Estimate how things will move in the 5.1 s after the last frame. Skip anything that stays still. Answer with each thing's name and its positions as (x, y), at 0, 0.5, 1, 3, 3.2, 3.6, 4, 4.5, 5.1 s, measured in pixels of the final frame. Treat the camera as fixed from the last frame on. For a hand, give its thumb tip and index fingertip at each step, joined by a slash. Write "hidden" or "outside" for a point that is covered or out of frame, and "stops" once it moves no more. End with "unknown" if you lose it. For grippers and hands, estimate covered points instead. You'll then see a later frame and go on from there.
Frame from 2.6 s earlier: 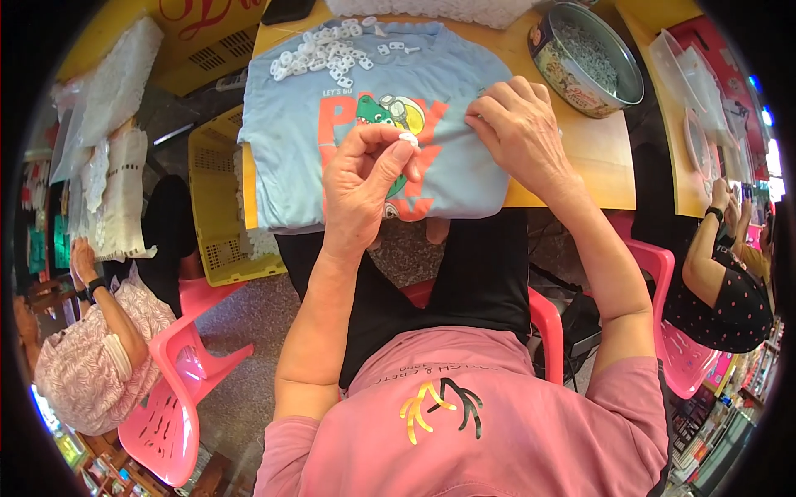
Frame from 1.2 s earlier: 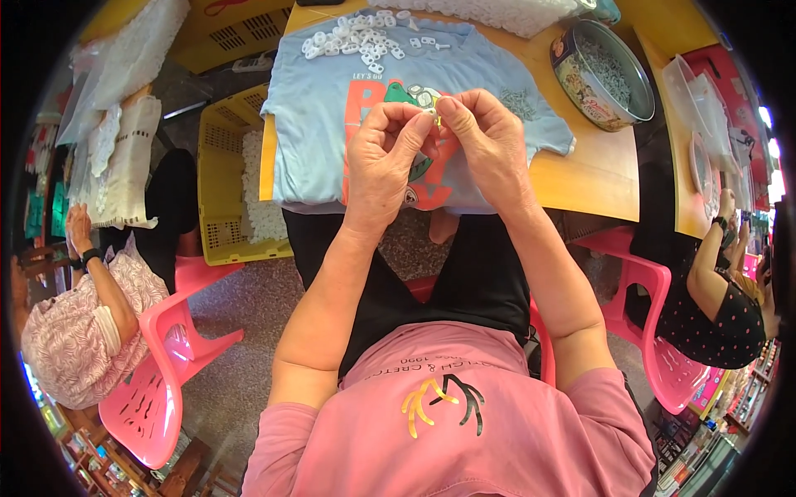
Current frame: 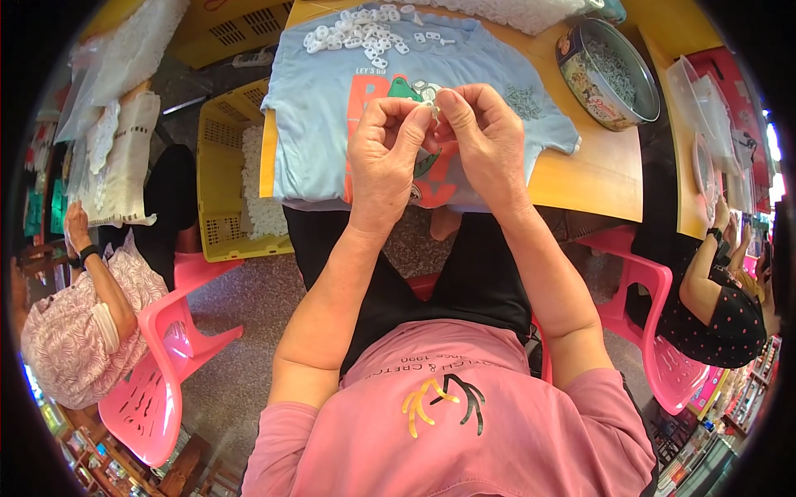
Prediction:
right hand: (442, 93)/(441, 103) (435, 93)/(435, 104) (433, 90)/(434, 104) (447, 104)/(454, 102) (455, 108)/(462, 99) (447, 115)/(451, 109) (441, 116)/(447, 115) (451, 101)/(454, 101) (448, 110)/(457, 109)

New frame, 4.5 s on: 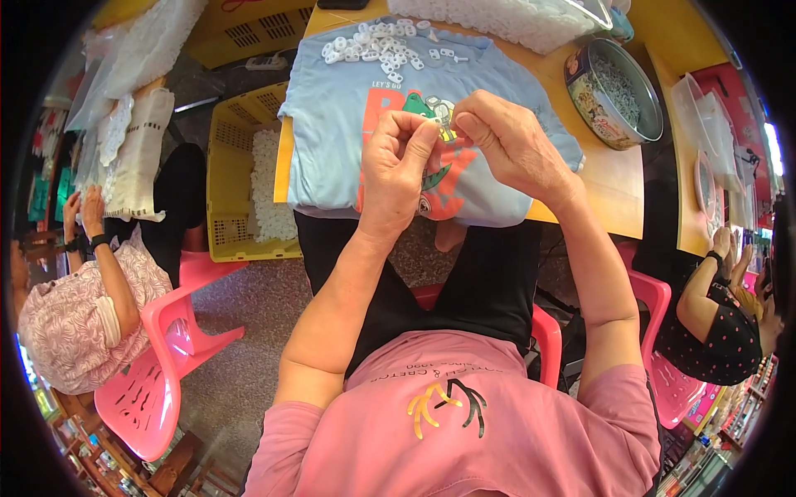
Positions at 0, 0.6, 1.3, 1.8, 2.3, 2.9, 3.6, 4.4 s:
white plastic clip piece with round end: hidden hidden hidden hidden (374, 77) (438, 73) (443, 111) (453, 111)
left hand: (431, 128)/(429, 128) (437, 132)/(434, 131) (422, 125)/(422, 124) (415, 127)/(415, 125) (421, 126)/(419, 125) (419, 124)/(419, 121) (429, 128)/(431, 123) (424, 120)/(424, 120)
right hand: (463, 120)/(465, 120) (459, 128)/(467, 127) (442, 108)/(447, 111) (387, 55)/(391, 49) (377, 78)/(376, 68) (442, 68)/(425, 64) (454, 117)/(457, 106) (468, 112)/(452, 105)

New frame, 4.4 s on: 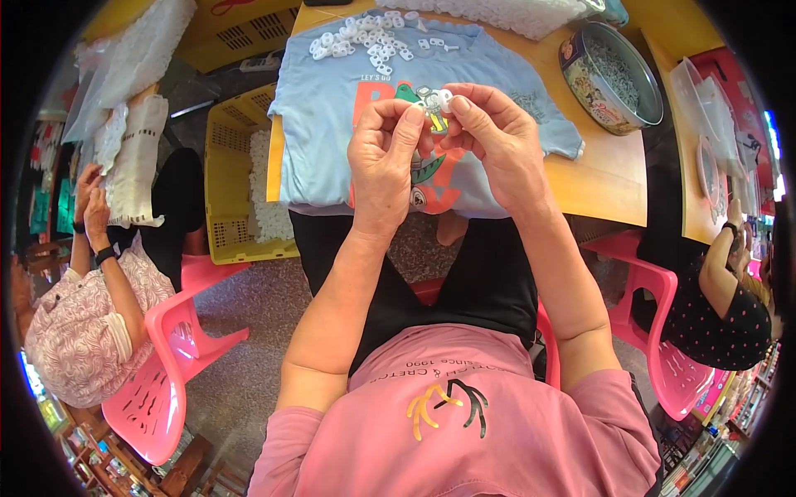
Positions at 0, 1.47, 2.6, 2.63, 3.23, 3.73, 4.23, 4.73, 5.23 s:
white plastic clip piece: (419, 107) (422, 108) (413, 102) (416, 102) (425, 115) (425, 129) (406, 120) (229, 183) hidden
white plastic clip piece with round end: (444, 99) (432, 102) (422, 94) (423, 94) (429, 105) (426, 119) (406, 112) (229, 183) hidden
left hand: (414, 110)/(414, 111) (420, 112)/(418, 114) (404, 102)/(419, 106) (406, 102)/(420, 106) (422, 117)/(419, 82) (426, 137)/(437, 95) (411, 127)/(423, 88) (436, 108)/(443, 95) (447, 122)/(455, 115)
right hand: (459, 100)/(443, 93) (443, 109)/(441, 93) (435, 94)/(428, 86) (437, 95)/(429, 87) (450, 105)/(433, 99) (446, 116)/(429, 113) (423, 112)/(411, 107) outside (471, 7)/(451, 14)

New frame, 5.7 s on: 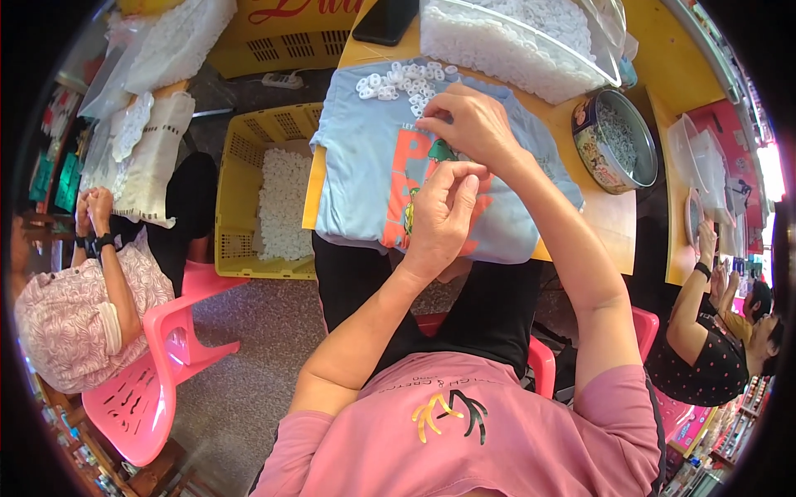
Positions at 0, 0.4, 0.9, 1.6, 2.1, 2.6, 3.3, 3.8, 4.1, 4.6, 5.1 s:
white plastic clip piece: (419, 122) (448, 118) (481, 165) (479, 181) (477, 181) (483, 178) (483, 174) (481, 173) stops
small metal ring spring: hidden hidden hidden hidden hidden (545, 181) (486, 175) (492, 171) (484, 173) stops
right hand: (427, 122)/(435, 114) (455, 117)/(456, 115) (487, 168)/(482, 161) (498, 183)/(497, 175) (557, 182)/(560, 177) (551, 186)/(557, 183) (492, 178)/(498, 171) (497, 159)/(492, 165) (489, 159)/(486, 164) (487, 160)/(485, 165) (481, 160)/(485, 163)

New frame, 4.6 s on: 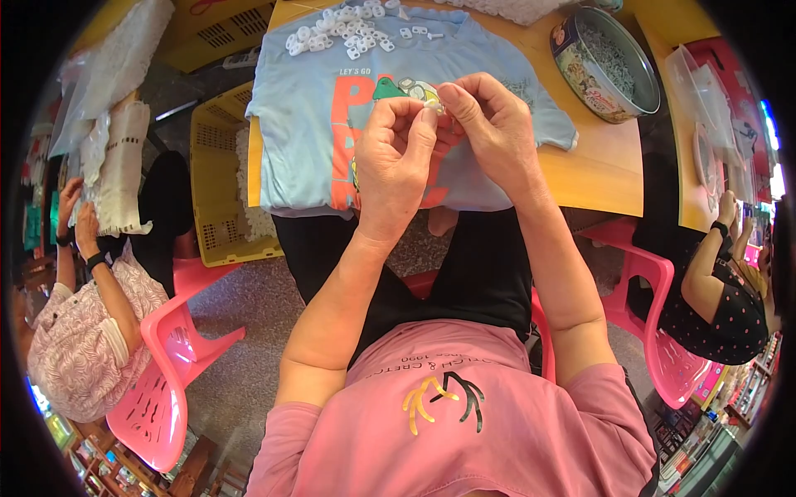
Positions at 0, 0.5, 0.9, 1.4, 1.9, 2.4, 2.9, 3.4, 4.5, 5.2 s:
white plastic clip piece: (433, 106) (428, 103) (427, 103) (427, 104) (424, 104) (425, 102) (418, 100) (395, 94) (407, 94) (408, 95)
small metal ring spring: (443, 109) (436, 107) (437, 109) (436, 109) (435, 107) (435, 106) (441, 99) (439, 130) hidden hidden
left hand: (433, 113)/(430, 112) (430, 110)/(426, 110) (429, 110)/(425, 110) (429, 111)/(425, 113) (427, 108)/(426, 109) (425, 106)/(424, 107) (421, 106)/(420, 107) (393, 100)/(390, 99) (407, 99)/(402, 93) (405, 99)/(402, 94)
right hand: (443, 91)/(444, 99) (435, 92)/(443, 95) (435, 90)/(439, 99) (434, 90)/(441, 98) (430, 92)/(442, 100) (447, 91)/(443, 99) (448, 98)/(444, 95) (461, 130)/(461, 119) (442, 138)/(444, 124) (447, 142)/(449, 127)

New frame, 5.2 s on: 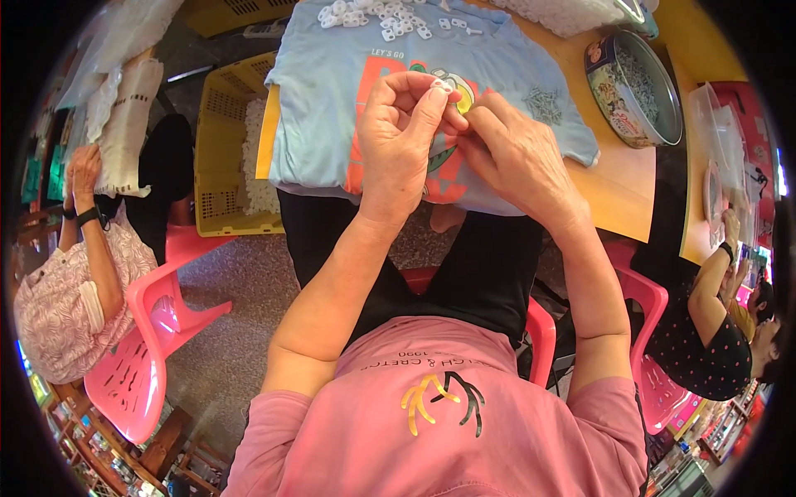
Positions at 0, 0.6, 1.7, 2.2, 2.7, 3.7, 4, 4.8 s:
white plastic clip piece: (442, 86) (449, 87) (450, 85) (457, 91) (459, 92) (458, 93) (459, 93) (467, 102)
small metal ring spring: hidden (477, 83) (466, 89) (466, 97) (466, 103) (464, 107) (465, 108) (475, 111)
left hand: (438, 89)/(435, 84) (446, 94)/(443, 87) (448, 94)/(451, 92) (453, 98)/(453, 97) (456, 101)/(456, 101) (458, 101)/(457, 102) (458, 100)/(458, 101) (464, 106)/(464, 109)
right hand: (472, 139)/(476, 125) (489, 79)/(478, 78) (483, 77)/(468, 81) (477, 82)/(462, 89) (476, 80)/(469, 93) (466, 91)/(466, 100) (477, 92)/(468, 99) (484, 101)/(492, 102)

